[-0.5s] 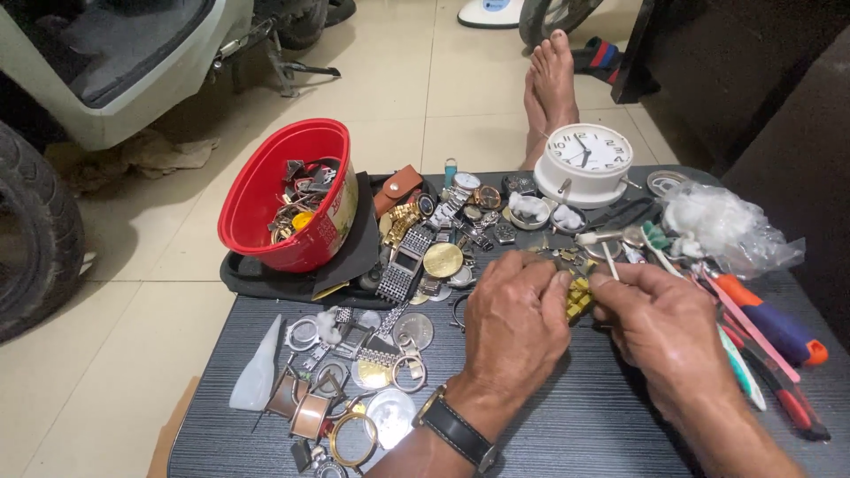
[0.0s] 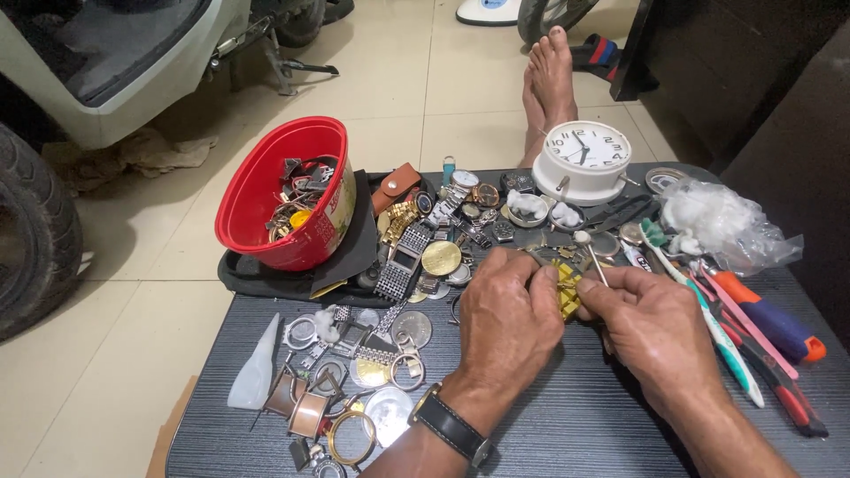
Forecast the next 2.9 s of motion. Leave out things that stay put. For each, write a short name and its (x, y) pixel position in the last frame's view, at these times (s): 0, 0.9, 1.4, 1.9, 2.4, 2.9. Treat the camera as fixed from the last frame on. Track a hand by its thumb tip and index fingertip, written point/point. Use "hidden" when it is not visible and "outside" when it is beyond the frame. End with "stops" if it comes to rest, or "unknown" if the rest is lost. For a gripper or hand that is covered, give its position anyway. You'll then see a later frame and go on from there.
cotton-tipped swab stick: (595, 262) (594, 263) (596, 260) (599, 261) (594, 266) (579, 272)
left hand: (545, 273)/(545, 293) (524, 270)/(531, 267) (516, 248)/(521, 270) (507, 277)/(517, 260) (522, 280)/(520, 288) (527, 271)/(524, 277)
right hand: (587, 294)/(584, 291) (585, 293)/(583, 294) (590, 291)/(582, 296) (591, 291)/(585, 295) (579, 301)/(581, 294) (555, 302)/(578, 280)

